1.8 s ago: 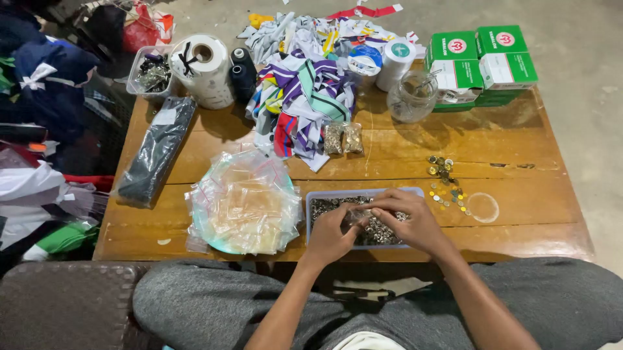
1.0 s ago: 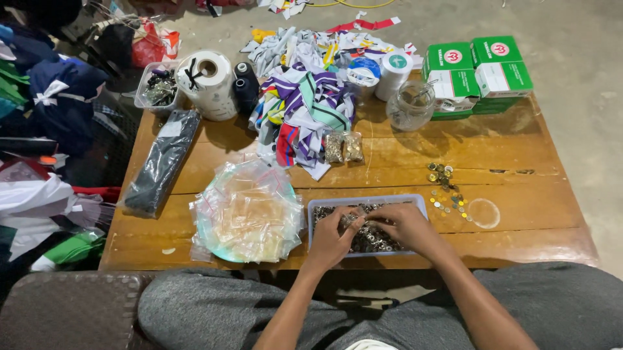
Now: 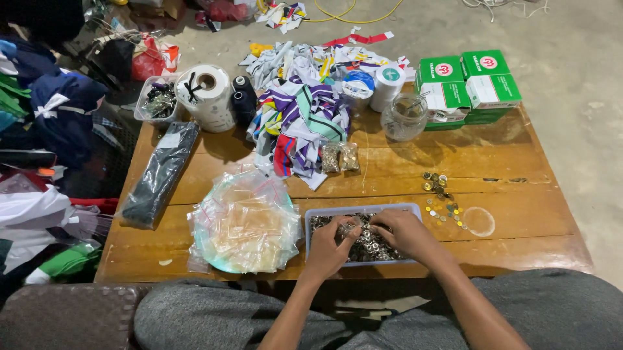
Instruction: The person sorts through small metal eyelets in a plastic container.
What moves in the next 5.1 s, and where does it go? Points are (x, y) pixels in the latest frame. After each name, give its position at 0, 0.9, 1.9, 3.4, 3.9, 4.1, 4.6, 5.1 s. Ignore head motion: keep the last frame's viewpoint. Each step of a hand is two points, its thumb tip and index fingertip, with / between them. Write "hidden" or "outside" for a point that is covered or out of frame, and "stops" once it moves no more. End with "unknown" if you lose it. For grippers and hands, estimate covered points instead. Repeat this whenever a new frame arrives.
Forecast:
left hand: (361, 228)/(356, 226) (361, 229)/(358, 224) (358, 226)/(355, 225) (359, 231)/(358, 228) (362, 236)/(360, 227) (362, 233)/(360, 224) (359, 230)/(353, 231) (350, 220)/(350, 220)
right hand: (374, 229)/(369, 224) (367, 240)/(366, 234) (372, 241)/(366, 232) (371, 233)/(372, 226) (367, 227)/(364, 218) (371, 217)/(367, 208) (378, 222)/(378, 210) (373, 230)/(365, 219)

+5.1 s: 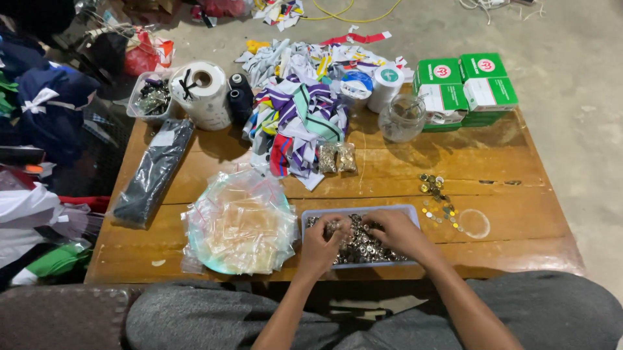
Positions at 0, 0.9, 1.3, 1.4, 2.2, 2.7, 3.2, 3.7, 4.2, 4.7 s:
small clear plastic bag of eyelets: (337, 228) (337, 230) (337, 231) (342, 235) (341, 227) (342, 226) (343, 230) (333, 224) (326, 222) (329, 222)
left hand: (348, 223)/(348, 223) (346, 227)/(350, 224) (351, 229)/(353, 226) (351, 235)/(356, 230) (351, 225)/(353, 223) (349, 225)/(352, 215) (348, 221)/(351, 219) (342, 217)/(343, 216) (331, 212)/(330, 210) (339, 215)/(333, 208)
right hand: (371, 232)/(363, 221) (367, 228)/(365, 222) (368, 228)/(368, 224) (365, 232)/(360, 226) (373, 227)/(377, 212) (363, 233)/(355, 215) (353, 233)/(344, 221) (383, 232)/(366, 223) (382, 232)/(379, 222) (377, 226)/(366, 219)

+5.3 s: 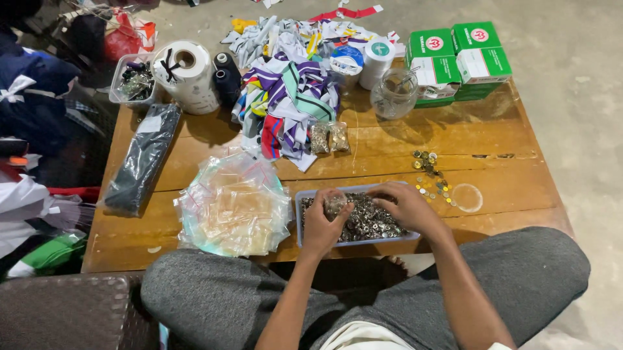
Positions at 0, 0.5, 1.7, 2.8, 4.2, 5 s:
small clear plastic bag of eyelets: (334, 204) (335, 205) (337, 206) (337, 206) (347, 216) (341, 207)
left hand: (354, 204)/(340, 195) (350, 201)/(340, 194) (356, 206)/(342, 192) (356, 206)/(343, 193) (362, 226)/(357, 208) (360, 209)/(356, 199)
right hand: (373, 204)/(367, 196) (365, 211)/(363, 203) (368, 209)/(368, 204) (371, 204)/(367, 198) (358, 209)/(358, 198) (372, 218)/(369, 213)

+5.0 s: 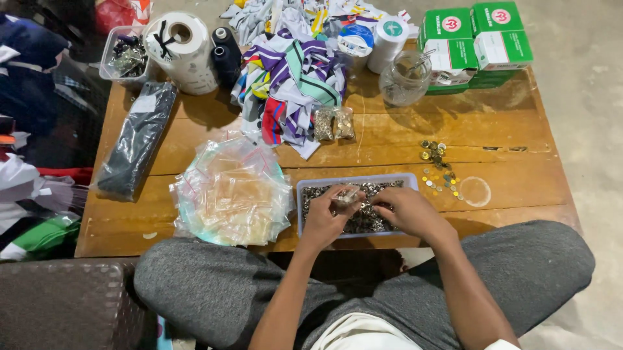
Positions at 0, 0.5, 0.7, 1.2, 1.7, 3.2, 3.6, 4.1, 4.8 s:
small clear plastic bag of eyelets: (346, 199) (345, 200) (346, 200) (356, 203) (357, 207) (348, 210) (354, 215) (352, 213) (348, 211)
left hand: (366, 202)/(362, 192) (363, 199)/(360, 187) (358, 203)/(350, 185) (368, 212)/(363, 197) (367, 218)/(366, 202) (368, 211)/(364, 202) (368, 214)/(366, 208) (368, 215)/(366, 209) (366, 207)/(363, 201)
right hand: (376, 210)/(373, 205) (372, 211)/(367, 200) (374, 211)/(366, 199) (377, 204)/(378, 191) (375, 205)/(369, 197) (362, 206)/(365, 206) (367, 209)/(369, 210) (367, 208)/(368, 207) (365, 202)/(363, 196)

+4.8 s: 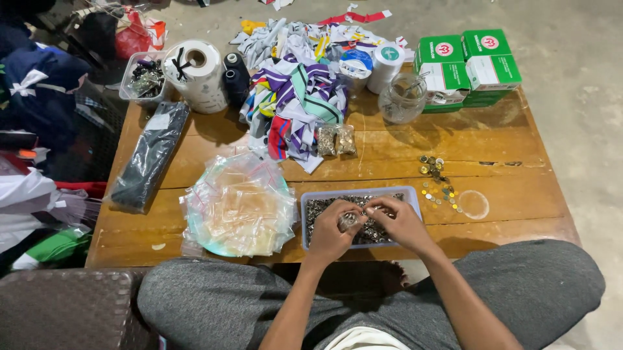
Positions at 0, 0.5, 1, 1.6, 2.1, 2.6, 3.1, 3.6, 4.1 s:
left hand: (366, 217)/(363, 211) (375, 224)/(362, 208) (375, 222)/(362, 217) (359, 225)/(363, 207) (355, 225)/(364, 208) (361, 212)/(362, 204) stops

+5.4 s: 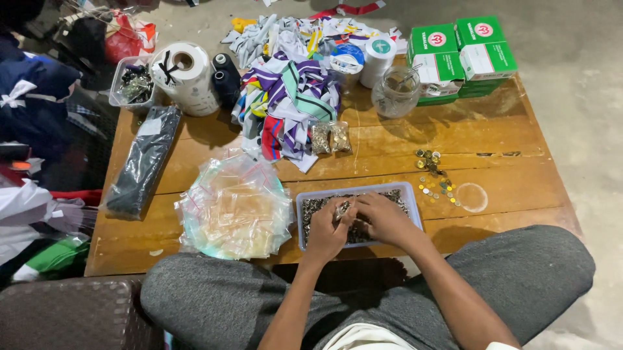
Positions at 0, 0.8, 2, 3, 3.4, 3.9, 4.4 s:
small clear plastic bag of eyelets: (342, 211) (346, 211) (342, 212) (343, 210) (337, 211) (338, 205) (329, 204)
left hand: (356, 208)/(356, 205) (358, 210)/(356, 208) (354, 208)/(354, 208) (355, 210)/(353, 207) (352, 210)/(349, 206) (355, 216)/(340, 190) (342, 211)/(336, 188)
right hand: (361, 225)/(356, 215) (367, 208)/(359, 199) (364, 228)/(354, 217) (362, 220)/(357, 213) (359, 232)/(351, 223) (369, 212)/(366, 202) (376, 205)/(369, 197)

